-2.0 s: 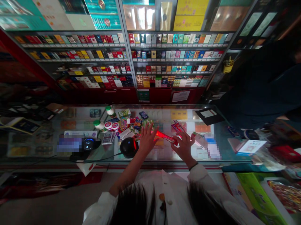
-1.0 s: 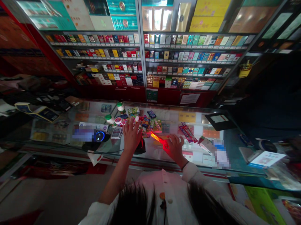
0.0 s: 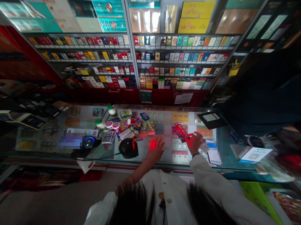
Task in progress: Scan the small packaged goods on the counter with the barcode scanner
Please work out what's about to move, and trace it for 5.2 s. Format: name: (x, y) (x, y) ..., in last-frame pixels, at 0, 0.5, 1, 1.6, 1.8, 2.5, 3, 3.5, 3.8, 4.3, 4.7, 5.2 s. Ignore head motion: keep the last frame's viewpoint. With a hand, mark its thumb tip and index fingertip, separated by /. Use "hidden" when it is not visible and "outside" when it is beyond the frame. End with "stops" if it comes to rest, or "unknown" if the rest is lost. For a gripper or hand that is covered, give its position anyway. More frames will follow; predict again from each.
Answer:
slim green candy stick pack: hidden (148, 127) (148, 127) (147, 129) (153, 134) (167, 136) (167, 136) (163, 134) (161, 135) (165, 133) (164, 134) (157, 135)
left hand: (162, 150)/(164, 143) (155, 147)/(154, 136) (151, 148)/(148, 137) (152, 143)/(148, 136) (154, 139)/(151, 133) (162, 135)/(162, 134) (162, 136)/(163, 136) (160, 138)/(161, 141) (159, 140)/(160, 143) (158, 140)/(158, 136) (149, 151)/(151, 146) (153, 150)/(154, 144)
right hand: (187, 135)/(188, 136) (174, 135)/(174, 129) (149, 127)/(143, 126) (152, 130)/(148, 128) (158, 135)/(155, 132) (172, 136)/(172, 136) (169, 138)/(170, 133) (163, 140)/(168, 129) (160, 140)/(164, 130) (164, 137)/(169, 127) (163, 138)/(167, 128) (157, 141)/(160, 130)

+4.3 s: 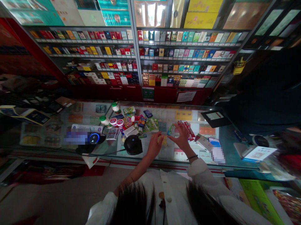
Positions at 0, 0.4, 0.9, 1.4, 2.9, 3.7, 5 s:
slim green candy stick pack: (170, 131) (169, 131) (162, 133) (153, 137) hidden hidden hidden
green snack packet: (153, 124) (153, 124) (153, 124) (153, 124) (153, 124) (151, 124) (169, 131)
left hand: (163, 137)/(162, 133) (154, 147)/(156, 143) (157, 147)/(158, 141) (160, 151)/(159, 144) (159, 142)/(157, 134) (153, 136)/(149, 127) (166, 136)/(163, 133)
right hand: (169, 134)/(173, 125) (168, 136)/(172, 126) (161, 138)/(165, 128) (154, 145)/(154, 133) (183, 134)/(191, 124) (155, 132)/(153, 118) (174, 136)/(183, 125)

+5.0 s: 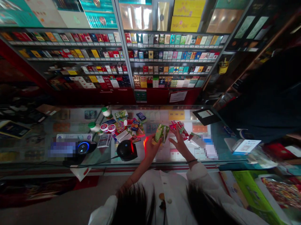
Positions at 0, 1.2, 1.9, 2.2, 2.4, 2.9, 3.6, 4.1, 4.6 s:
green snack packet: (162, 133) (163, 136) (164, 135) (163, 136) (160, 137) (153, 137) (168, 135) (190, 125) (188, 124)
left hand: (160, 139)/(157, 135) (163, 143)/(157, 135) (160, 142)/(157, 136) (160, 142)/(157, 138) (157, 143)/(157, 138) (149, 144)/(148, 138) (159, 142)/(156, 134) (160, 140)/(158, 132) (159, 140)/(156, 131)

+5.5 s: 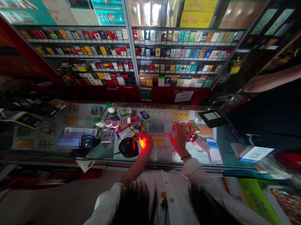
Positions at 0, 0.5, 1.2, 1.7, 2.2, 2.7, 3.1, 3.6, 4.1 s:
green snack packet: hidden (148, 133) (166, 135) (171, 137) (171, 139) (164, 139) (155, 138) (177, 131) (187, 131)
left hand: (149, 136)/(147, 130) (153, 141)/(148, 136) (162, 140)/(158, 134) (164, 142)/(163, 135) (162, 143)/(162, 136) (160, 146)/(156, 139) (161, 149)/(157, 142) (160, 147)/(156, 139) (158, 141)/(153, 133)
right hand: (171, 132)/(175, 124) (169, 134)/(171, 126) (171, 138)/(170, 128) (176, 138)/(174, 133) (176, 140)/(176, 131) (167, 140)/(167, 135) (157, 139)/(157, 134) (179, 132)/(181, 127) (190, 127)/(193, 126)

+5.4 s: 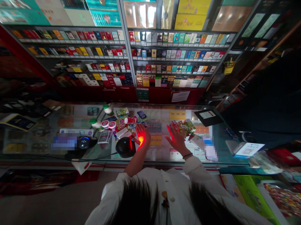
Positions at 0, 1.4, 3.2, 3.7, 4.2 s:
slim green gum stick pack: hidden (150, 139) (155, 135) (142, 137) (140, 137)
left hand: (145, 130)/(141, 123) (154, 153)/(154, 144) (153, 136)/(153, 132) unknown
right hand: (166, 136)/(167, 126) (158, 140)/(151, 134) (155, 135)/(154, 135) (145, 142)/(142, 141) (143, 142)/(140, 142)

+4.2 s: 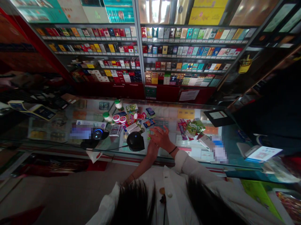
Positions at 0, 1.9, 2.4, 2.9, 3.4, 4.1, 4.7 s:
slim green gum stick pack: (150, 133) (170, 131) (173, 128) (162, 126) (151, 128) (148, 132) (150, 131)
right hand: (152, 137)/(149, 137) (170, 130)/(168, 129) (176, 129)/(174, 128) (163, 127)/(163, 125) (153, 130)/(152, 128) (150, 135)/(149, 133) (153, 134)/(151, 132)

